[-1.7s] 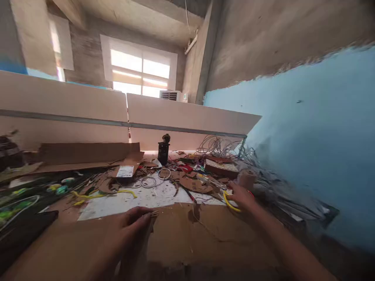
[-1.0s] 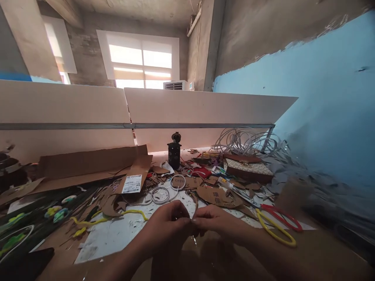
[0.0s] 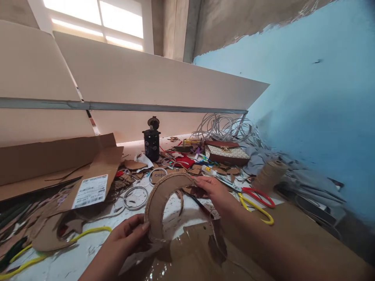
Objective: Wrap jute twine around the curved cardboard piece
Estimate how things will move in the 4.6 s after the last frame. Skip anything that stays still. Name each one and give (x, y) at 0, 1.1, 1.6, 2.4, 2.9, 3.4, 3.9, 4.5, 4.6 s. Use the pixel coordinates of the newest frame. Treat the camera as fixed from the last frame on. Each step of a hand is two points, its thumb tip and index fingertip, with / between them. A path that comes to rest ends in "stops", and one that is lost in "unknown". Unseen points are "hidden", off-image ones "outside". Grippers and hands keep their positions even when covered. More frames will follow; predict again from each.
curved cardboard piece: (164, 187) (159, 193) (157, 197) (157, 204) (143, 207) stops
jute twine strand: (216, 240) (221, 246) (220, 245) (150, 202) (142, 205) (143, 203) (146, 202) (145, 205) (145, 205)
left hand: (153, 220)/(154, 221) (144, 209)/(145, 206) (141, 209)/(140, 205) (143, 215)/(148, 212) (137, 211)/(144, 204) (135, 213)/(137, 211) (138, 211)/(143, 208) (142, 220)/(148, 204) (143, 220)/(148, 205)
right hand: (193, 176)/(189, 186) (210, 204)/(214, 206) (209, 205)/(214, 210) (163, 198)/(157, 198) (147, 209)/(147, 214) (154, 208)/(154, 213) (151, 210)/(148, 218) (150, 207)/(150, 213) (149, 206)/(149, 212)

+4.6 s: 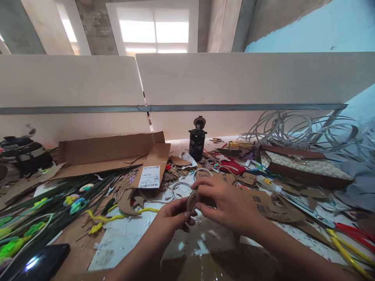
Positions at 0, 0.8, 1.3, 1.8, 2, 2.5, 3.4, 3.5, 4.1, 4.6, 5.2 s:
left hand: (194, 212)/(196, 199) (198, 220)/(199, 199) (202, 221)/(202, 204) (198, 214)/(198, 200) (198, 215)/(200, 201) (195, 211)/(199, 206) (197, 208)/(196, 210) (197, 209)/(197, 209) (196, 208)/(197, 212) stops
right hand: (200, 201)/(201, 207) (200, 199)/(198, 201) (197, 198)/(200, 203) (197, 198)/(201, 203) (196, 198)/(201, 204) (195, 200)/(200, 205) (197, 203)/(197, 202) stops

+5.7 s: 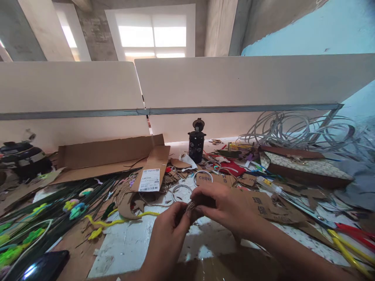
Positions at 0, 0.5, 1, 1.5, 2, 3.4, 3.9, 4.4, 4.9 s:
jute twine strand: (190, 206) (189, 209) (189, 203) (189, 203) (189, 205) (191, 205) (191, 206) (190, 196) (190, 199)
left hand: (193, 208)/(194, 216) (194, 212)/(194, 210) (189, 206)/(189, 210) (190, 208)/(192, 208) (188, 210)/(190, 212) (190, 207)/(191, 214) (190, 208)/(191, 214) (186, 204)/(183, 209) (186, 206)/(186, 213)
right hand: (201, 207)/(194, 205) (196, 208)/(193, 206) (203, 207)/(202, 209) (204, 201)/(202, 204) (205, 205)/(203, 208) (200, 209)/(194, 201) (202, 209)/(194, 208) (203, 205)/(203, 207) (205, 199)/(203, 202)

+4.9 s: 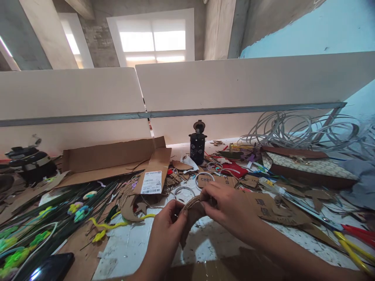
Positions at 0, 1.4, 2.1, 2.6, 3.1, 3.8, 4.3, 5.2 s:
curved cardboard piece: (194, 210) (196, 217) (193, 214) (193, 215) stops

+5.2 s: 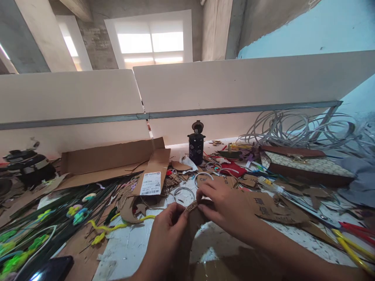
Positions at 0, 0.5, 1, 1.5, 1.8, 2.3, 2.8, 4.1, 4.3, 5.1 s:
right hand: (205, 204)/(201, 202) (202, 210)/(196, 209) (204, 209)/(204, 213) (204, 209)/(204, 214) (203, 207)/(204, 211) (206, 212)/(201, 208) (202, 212)/(203, 215) (201, 207)/(202, 212) (205, 207)/(201, 207) (201, 211)/(199, 214)

